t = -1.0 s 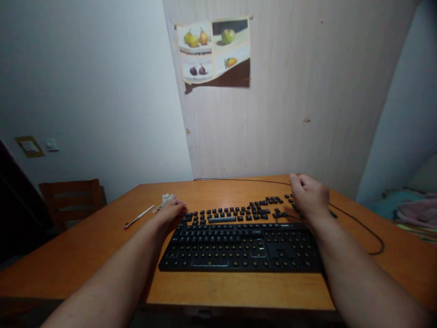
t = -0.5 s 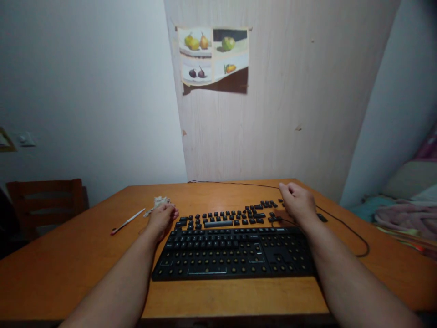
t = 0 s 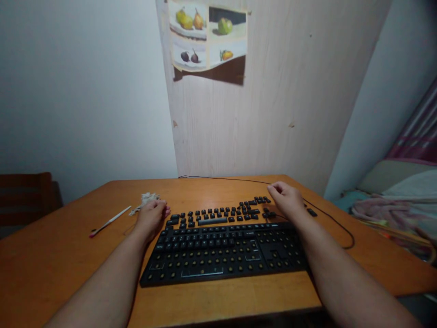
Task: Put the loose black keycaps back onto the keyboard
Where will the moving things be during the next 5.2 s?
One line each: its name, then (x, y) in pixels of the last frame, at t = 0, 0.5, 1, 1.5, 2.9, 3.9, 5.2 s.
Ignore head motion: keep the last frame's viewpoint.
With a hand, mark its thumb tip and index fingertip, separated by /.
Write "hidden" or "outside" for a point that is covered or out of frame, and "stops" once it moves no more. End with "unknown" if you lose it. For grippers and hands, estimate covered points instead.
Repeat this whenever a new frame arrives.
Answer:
right hand: (270, 187)/(271, 193) (253, 196)/(253, 196) (243, 201)/(244, 198) (240, 206)/(242, 205) (244, 202)/(245, 200) (242, 203)/(243, 201) (241, 203)/(242, 203)

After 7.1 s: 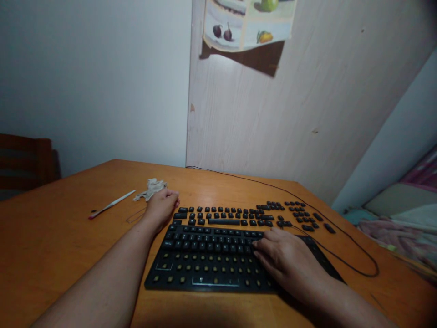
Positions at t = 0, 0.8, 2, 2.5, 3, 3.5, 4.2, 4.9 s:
right hand: (263, 253)/(258, 255) (263, 254)/(258, 257) (272, 271)/(254, 249) (275, 269)/(258, 255) (274, 270)/(257, 258) (280, 226)/(272, 223) (260, 205)/(261, 203) (257, 206)/(257, 204)

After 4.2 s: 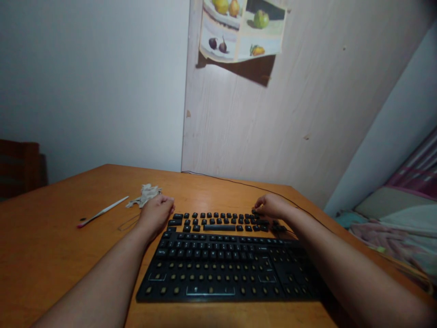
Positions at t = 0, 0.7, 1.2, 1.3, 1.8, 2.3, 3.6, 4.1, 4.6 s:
small black keycap: (255, 212) (253, 213) (253, 213) (253, 214) (256, 228) (259, 253) stops
right hand: (256, 210)/(257, 208) (253, 211)/(253, 209) (252, 212)/(253, 209) (252, 210)/(254, 208) (263, 232)/(260, 231) (266, 261)/(261, 261) (266, 259)/(258, 259) (266, 259)/(258, 257) (266, 260)/(260, 261)

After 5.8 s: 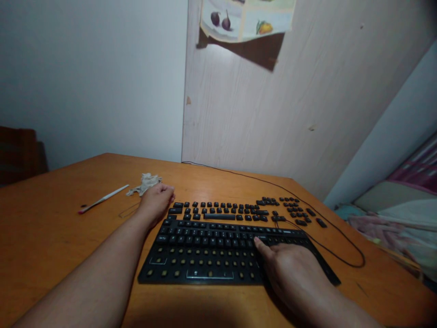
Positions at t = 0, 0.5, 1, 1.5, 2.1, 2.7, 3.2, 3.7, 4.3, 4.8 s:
right hand: (275, 263)/(256, 240) (273, 261)/(255, 242) (275, 262)/(258, 246) (275, 262)/(258, 247) (303, 266)/(292, 247) (305, 262)/(294, 244) (305, 261)/(294, 247) (301, 216)/(291, 213) (267, 202)/(268, 201) (268, 211)/(258, 201)

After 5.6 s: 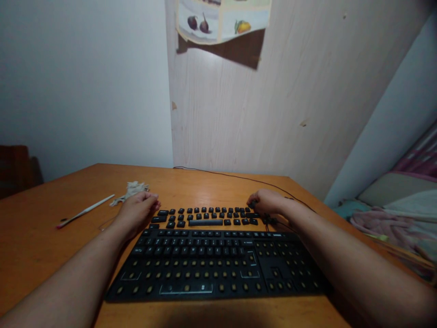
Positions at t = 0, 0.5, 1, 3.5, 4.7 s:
large black Enter keycap: (254, 215) (254, 212) (253, 205) hidden (251, 260)
right hand: (256, 211)/(250, 205) (252, 204)/(256, 203) (253, 206)/(254, 202) unknown

